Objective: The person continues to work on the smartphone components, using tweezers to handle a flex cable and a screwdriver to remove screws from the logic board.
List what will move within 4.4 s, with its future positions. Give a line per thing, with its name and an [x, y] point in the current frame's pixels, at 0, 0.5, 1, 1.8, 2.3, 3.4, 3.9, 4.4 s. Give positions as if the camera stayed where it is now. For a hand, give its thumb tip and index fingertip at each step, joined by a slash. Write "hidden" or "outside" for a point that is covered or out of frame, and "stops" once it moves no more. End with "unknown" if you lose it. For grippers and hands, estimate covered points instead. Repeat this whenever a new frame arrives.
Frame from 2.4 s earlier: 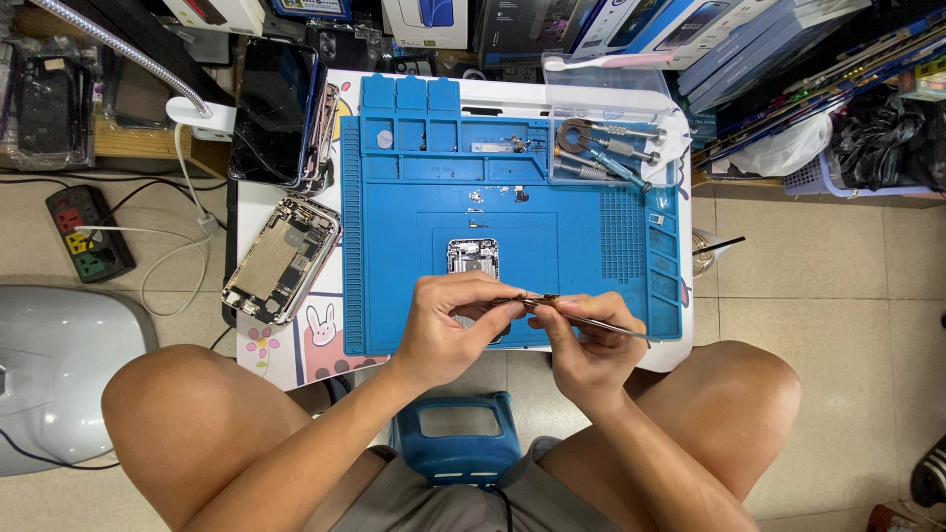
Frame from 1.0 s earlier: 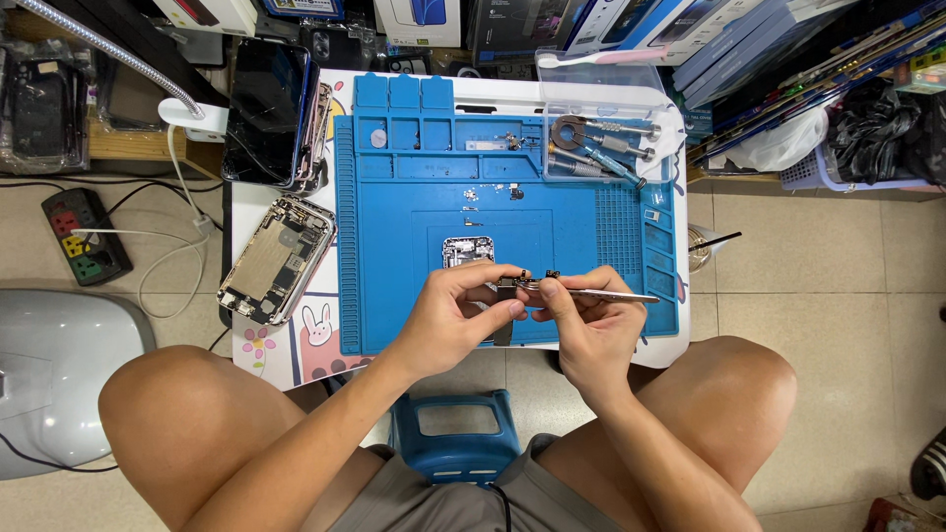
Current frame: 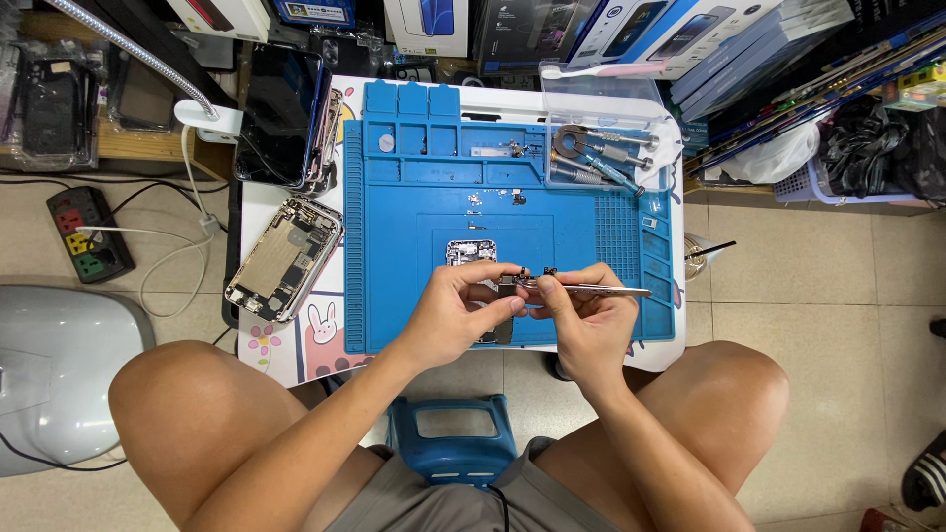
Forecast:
phone logic board with flex cable: [507, 296] [507, 292] [499, 290] [506, 317] [486, 366] [434, 249] [424, 261] [483, 267]
curved metal tweezers: [588, 290] [594, 288] [615, 256] [600, 301] hidden hidden hidden hidden
empty silver phone housing: [471, 278] [471, 278] [471, 278] [471, 278] [470, 279] [492, 283] [513, 287] [614, 257]
left hand: [521, 306]/[527, 272] [521, 296]/[525, 265] [511, 277]/[511, 246] [520, 309]/[526, 276] [490, 365]/[509, 326] [442, 235]/[412, 190] [436, 250]/[415, 206] [489, 273]/[492, 239]
right hand: [534, 278]/[548, 280] [548, 276]/[560, 278] [602, 239]/[586, 250] [615, 283]/[570, 303] [494, 323]/[497, 316] [491, 325]/[516, 290] [539, 332]/[545, 293] [609, 298]/[637, 270]

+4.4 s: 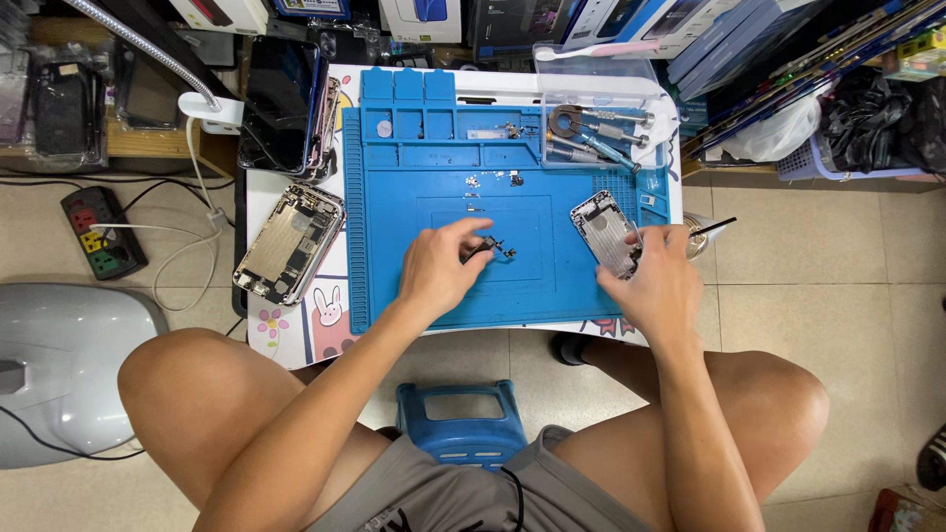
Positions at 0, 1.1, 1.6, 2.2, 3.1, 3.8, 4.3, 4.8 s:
left hand: [487, 255]/[489, 223] [465, 258]/[471, 257] [470, 252]/[470, 255] [469, 250]/[469, 255] [470, 249]/[470, 254] [463, 255]/[470, 257] [462, 260]/[467, 260] [461, 260]/[477, 256]
right hand: [607, 277]/[633, 248] [513, 261]/[510, 255] [500, 255]/[499, 256] [498, 255]/[495, 258] [505, 249]/[497, 255] stops

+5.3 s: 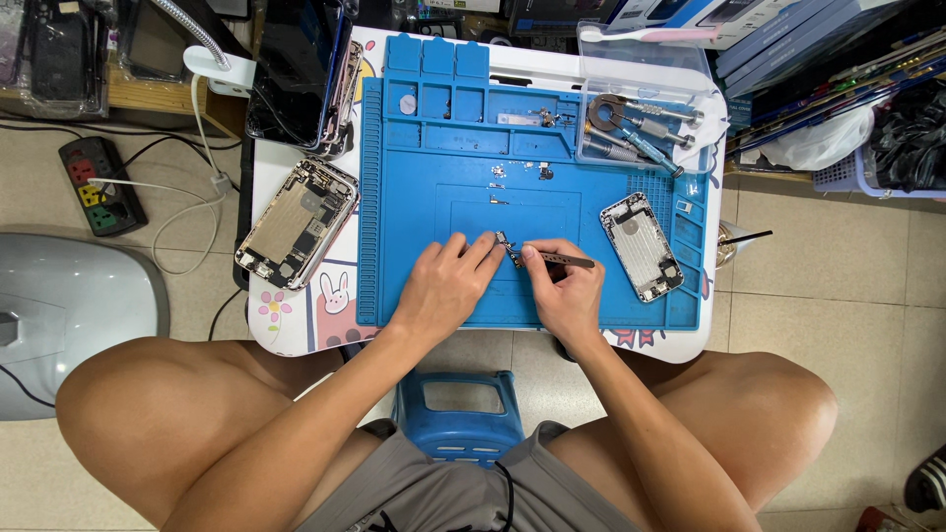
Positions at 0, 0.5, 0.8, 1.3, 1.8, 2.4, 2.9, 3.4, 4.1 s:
curved metal tweezers: [553, 257] [569, 252] [561, 235] [549, 250] [528, 255] [543, 244] [523, 253] stops
right hand: [532, 243]/[523, 249] [547, 239]/[538, 240] [553, 268]/[553, 206] [524, 249]/[527, 239] [511, 250]/[510, 247] [530, 243]/[528, 238] [528, 249]/[522, 251] stops

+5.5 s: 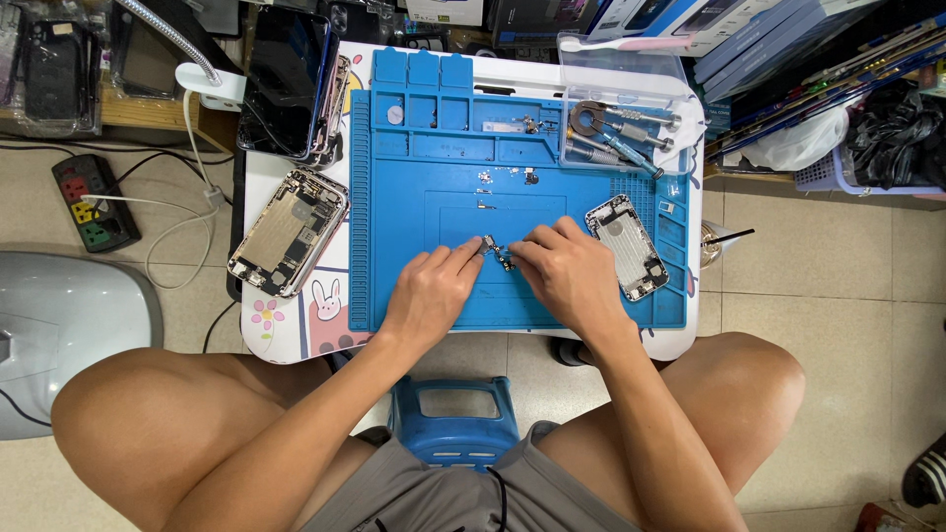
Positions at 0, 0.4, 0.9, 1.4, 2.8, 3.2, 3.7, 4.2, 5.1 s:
curved metal tweezers: [510, 256] [509, 256] [508, 254] [510, 253] [518, 309] [515, 302] [505, 278] [500, 262] [499, 259]
right hand: [519, 252]/[516, 254] [519, 254]/[513, 255] [518, 249]/[516, 255] [519, 250]/[516, 252] [503, 286]/[509, 282] [502, 271]/[503, 276] [498, 267]/[502, 268] stops

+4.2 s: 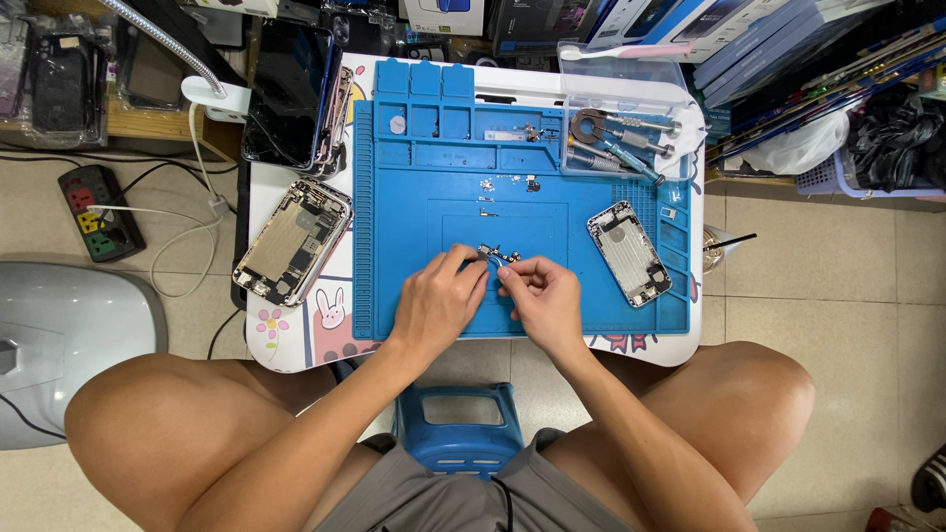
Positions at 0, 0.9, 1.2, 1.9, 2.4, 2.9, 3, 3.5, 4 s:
curved metal tweezers: [503, 269] [502, 266] [503, 267] [511, 262] [531, 268] [523, 274] stops
right hand: [500, 272]/[502, 270] [503, 269]/[502, 270] [503, 271]/[503, 271] [510, 263]/[512, 258] [519, 258]/[516, 257] [511, 264]/[509, 264] stops

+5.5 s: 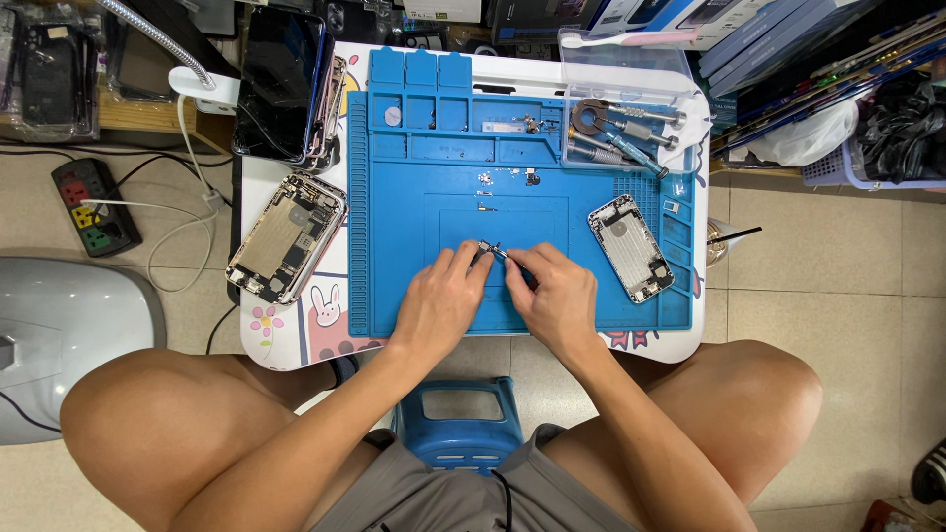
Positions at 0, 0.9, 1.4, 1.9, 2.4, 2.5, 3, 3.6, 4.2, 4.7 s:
phone logic board with flex cable: [482, 248] [483, 249] [482, 247] [483, 248] [482, 247] [488, 249] [480, 256] [482, 265] [482, 273] [493, 260]
curved metal tweezers: [522, 270] [515, 264] [525, 265] [523, 267] [522, 266] [522, 264] [524, 254] [529, 256] [585, 245] [557, 262]
left hand: [475, 273]/[486, 261] [477, 273]/[485, 260] [484, 262]/[482, 261] [483, 260]/[482, 260] [480, 259]/[483, 256] [478, 257]/[487, 248] [484, 261]/[486, 231] [491, 272]/[501, 251] [495, 260]/[500, 233] [498, 269]/[504, 244]
right hand: [510, 257]/[507, 257] [509, 257]/[508, 258] [514, 258]/[513, 256] [512, 256]/[510, 256] [510, 256]/[508, 257] [510, 254]/[508, 254] [509, 264]/[516, 251] [512, 268]/[511, 266] [551, 232]/[548, 238] [514, 263]/[510, 260]

